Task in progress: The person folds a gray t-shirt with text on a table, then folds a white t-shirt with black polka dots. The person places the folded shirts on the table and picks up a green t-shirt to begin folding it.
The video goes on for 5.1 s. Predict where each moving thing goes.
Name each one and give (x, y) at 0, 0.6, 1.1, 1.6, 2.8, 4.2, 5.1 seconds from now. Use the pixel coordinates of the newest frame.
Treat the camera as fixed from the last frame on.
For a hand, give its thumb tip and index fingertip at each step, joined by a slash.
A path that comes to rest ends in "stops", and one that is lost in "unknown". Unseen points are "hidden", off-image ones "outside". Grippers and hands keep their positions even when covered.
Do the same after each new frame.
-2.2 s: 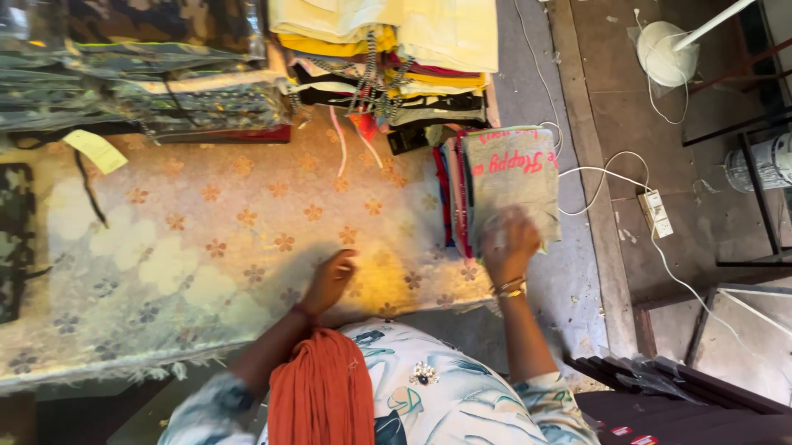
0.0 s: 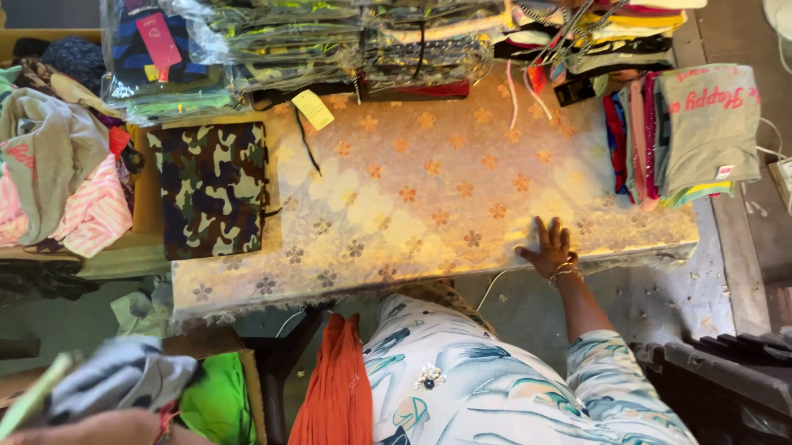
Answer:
white t-shirt with black polka dots: hidden (477, 94) (478, 119) (473, 114) (526, 166) (435, 168) (472, 135)
light green shirt: hidden (336, 291) (275, 319) (315, 348) stops
right hand: (514, 252)/(538, 217) (534, 239)/(556, 206) (519, 213)/(527, 181) (498, 170)/(498, 152) (541, 208)/(547, 180) (512, 152)/(517, 123) (538, 157)/(540, 143)

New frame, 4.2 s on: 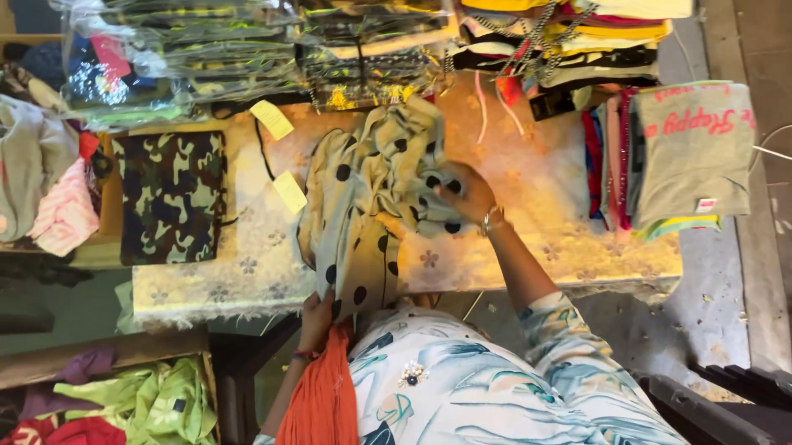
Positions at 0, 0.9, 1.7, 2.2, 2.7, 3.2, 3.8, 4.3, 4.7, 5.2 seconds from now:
white t-shirt with black polka dots: (369, 198) (387, 175) (318, 287) (364, 150) (385, 191) (386, 198) (375, 198) (369, 193) stops
left hand: (332, 287)/(336, 297) (277, 267)/(271, 259) (122, 334)/(94, 324) (108, 210)/(94, 198) (278, 256)/(269, 244) (287, 291)/(257, 271) (403, 296)/(413, 263) (405, 302)/(424, 272) (412, 295)/(430, 271) (421, 288)/(444, 275)
right hand: (434, 190)/(442, 160) (457, 197)/(456, 184) (491, 309)/(478, 296) (618, 147)/(629, 147) (544, 229)/(535, 213) (535, 284)/(534, 265) (507, 196)/(517, 189) (513, 199)/(526, 188) (503, 255)/(523, 240) (522, 268)/(534, 268)

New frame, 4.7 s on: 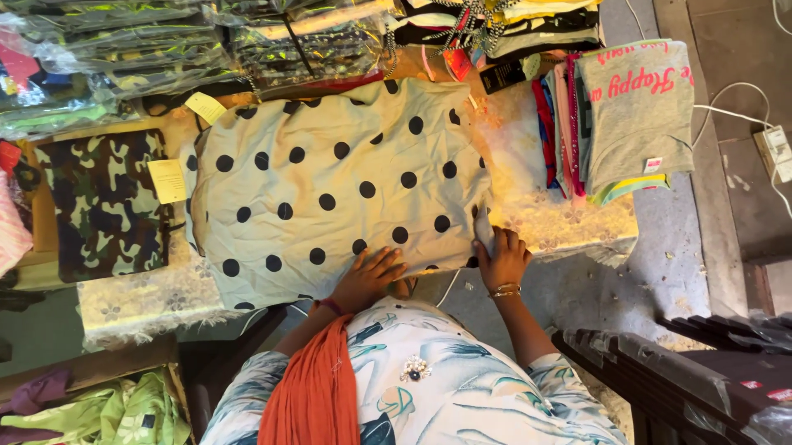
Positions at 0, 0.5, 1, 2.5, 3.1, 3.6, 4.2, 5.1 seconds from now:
white t-shirt with black polka dots: (337, 189) (331, 189) (325, 190) (335, 209) (344, 173) (336, 176) stops
left hand: (388, 290)/(405, 264) (398, 282)/(419, 266) (398, 290)/(419, 276) (218, 299)/(227, 292) (227, 244)/(216, 242) (212, 255)/(208, 253) (341, 238)/(333, 211) (341, 234)/(333, 206)
right hand: (475, 241)/(494, 224) (495, 252)/(507, 250) (457, 222)/(471, 204) (506, 252)/(503, 246) (493, 184)/(504, 166) (487, 179)/(494, 158) (379, 239)/(372, 216) (438, 201)/(449, 171)

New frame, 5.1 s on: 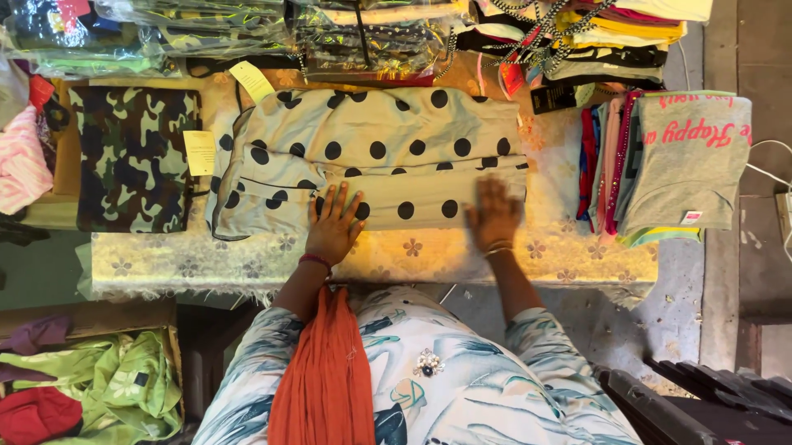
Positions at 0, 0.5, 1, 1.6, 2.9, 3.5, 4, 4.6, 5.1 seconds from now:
white t-shirt with black polka dots: (369, 161) (369, 161) (381, 163) (380, 154) (363, 154) (360, 159) (369, 181) (375, 184) (378, 190)
left hand: (362, 223)/(359, 193) (337, 189)/(330, 167) (325, 91)/(325, 91) (310, 154)/(310, 148) (264, 191)/(266, 179) (183, 96)/(187, 92) (242, 208)/(245, 203) (258, 243)/(264, 227) (252, 145)/(255, 128)
right hand: (464, 206)/(481, 178) (451, 222)/(459, 193) (490, 208)/(510, 186) (492, 206)/(511, 184) (380, 151)/(359, 115) (476, 134)/(474, 115) (466, 183)/(453, 165) (528, 210)/(525, 192) (524, 162)/(526, 130)

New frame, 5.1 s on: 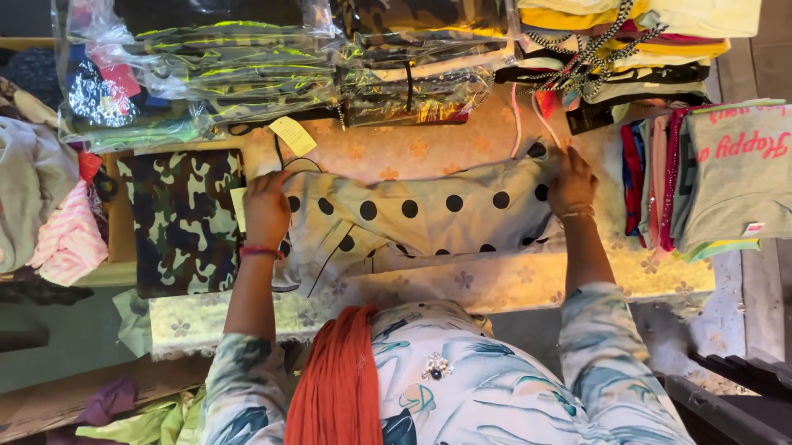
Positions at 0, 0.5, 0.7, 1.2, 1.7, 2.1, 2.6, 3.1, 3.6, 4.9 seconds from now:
white t-shirt with black polka dots: (411, 222) (414, 215) (411, 216) (411, 209) (409, 203) (405, 199) (415, 206) (409, 213) (409, 207) (376, 216)
left hand: (283, 191)/(284, 174) (280, 187)/(287, 176) (267, 196)/(268, 187) (283, 183)/(284, 166) (301, 179)/(300, 165) (350, 196)/(337, 167) (336, 233)/(315, 215) (322, 218)/(331, 204) (262, 200)/(247, 194) (323, 208)/(341, 196)
right hand: (554, 180)/(554, 149) (549, 164)/(539, 152) (566, 176)/(568, 163) (543, 150)/(541, 132) (521, 146)/(525, 127) (472, 195)/(481, 171) (508, 223)/(519, 200) (500, 226)/(509, 203) (505, 223)/(515, 204) (468, 196)/(471, 177)

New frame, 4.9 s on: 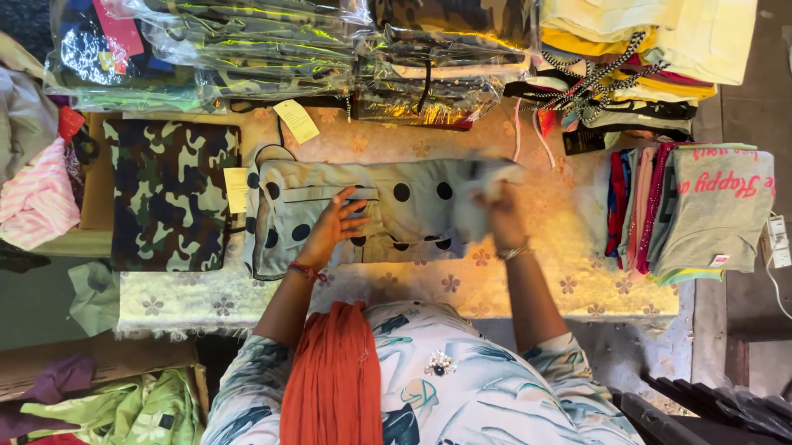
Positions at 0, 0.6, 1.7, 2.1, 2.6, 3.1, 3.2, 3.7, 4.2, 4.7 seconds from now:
white t-shirt with black polka dots: (384, 213) (349, 215) (345, 210) (342, 210) (345, 210) (386, 209) (386, 209) (386, 209) (385, 208) (341, 211)
left hand: (335, 198)/(352, 188) (315, 209)/(313, 195) (299, 208)/(292, 199) (304, 206)/(301, 198) (335, 204)/(325, 182) (384, 205)/(375, 176) (398, 202)/(392, 172) (393, 195)/(378, 167) (396, 196)/(390, 169) (368, 240)/(362, 220)
right hand: (478, 204)/(483, 186) (441, 227)/(439, 207) (425, 216)/(430, 206) (416, 207)/(429, 192) (412, 199)/(420, 185) (475, 199)/(486, 181) (448, 199)/(462, 174) (450, 200)/(472, 177) (451, 209)/(453, 183) (358, 218)/(358, 177)

